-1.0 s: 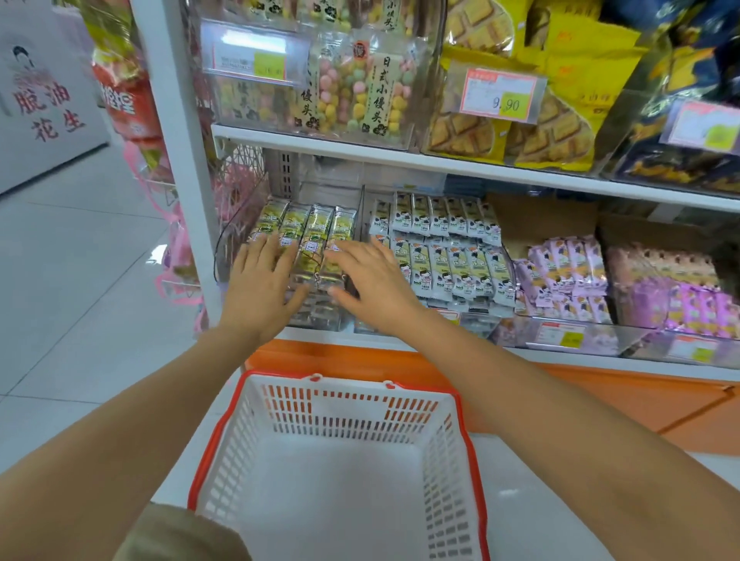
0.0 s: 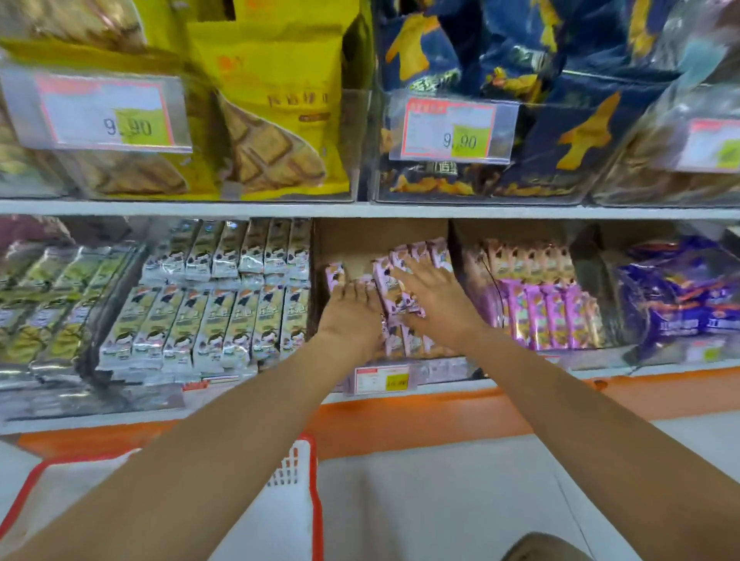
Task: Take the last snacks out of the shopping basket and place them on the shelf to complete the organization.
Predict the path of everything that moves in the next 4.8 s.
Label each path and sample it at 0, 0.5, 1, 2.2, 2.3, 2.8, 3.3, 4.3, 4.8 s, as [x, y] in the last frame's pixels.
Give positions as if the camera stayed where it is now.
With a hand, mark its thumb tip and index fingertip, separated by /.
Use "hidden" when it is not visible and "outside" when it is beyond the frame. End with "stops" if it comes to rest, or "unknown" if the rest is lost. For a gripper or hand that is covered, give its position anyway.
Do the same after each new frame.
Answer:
pink snack packet: [335, 279] [336, 275] [335, 275] [331, 294] [331, 294] [330, 284] [333, 277] stops
pink snack packet: [365, 289] [365, 273] [362, 272] [354, 280] [355, 280] [352, 279] [351, 277] stops
pink snack packet: [387, 286] [397, 275] [397, 275] [397, 275] [397, 275] [387, 273] [379, 273] [371, 273] [371, 274]
left hand: [378, 327]/[368, 279] [350, 319]/[363, 263] [370, 305]/[374, 266] [329, 331]/[304, 296] [328, 330]/[304, 296] [329, 329]/[303, 296] [329, 331]/[303, 297] [373, 326]/[357, 288] [381, 317]/[369, 283]
right hand: [398, 312]/[395, 265] [395, 299]/[400, 263] [403, 304]/[402, 260] [340, 314]/[335, 276] [333, 322]/[333, 281] [334, 310]/[328, 275] [351, 307]/[341, 270] [375, 301]/[356, 267] [412, 297]/[392, 258]

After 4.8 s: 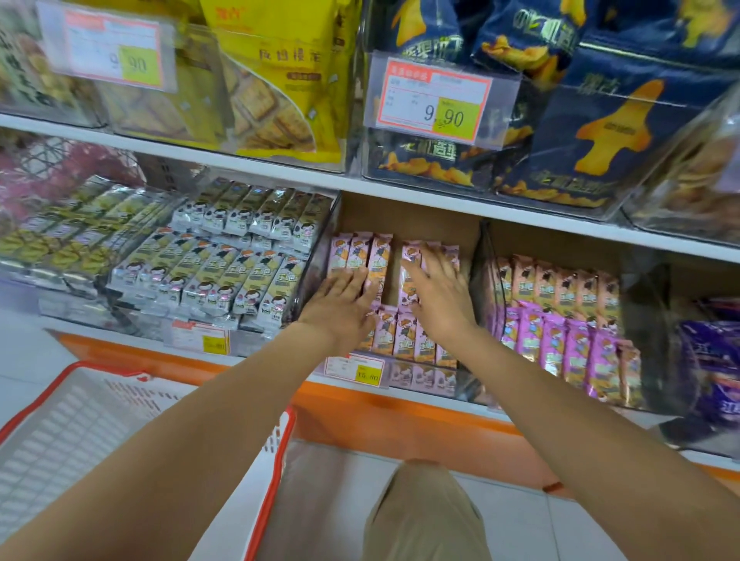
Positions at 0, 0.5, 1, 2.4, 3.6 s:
pink snack packet: [431, 270] [418, 270] stops
left hand: [376, 309]/[375, 273] [377, 311]/[374, 275] [378, 310]/[374, 273] [367, 316]/[360, 293] [310, 314]/[304, 282]
right hand: [418, 298]/[405, 253] [401, 295]/[398, 253] [432, 300]/[426, 243] [390, 307]/[391, 262] [354, 307]/[346, 280]

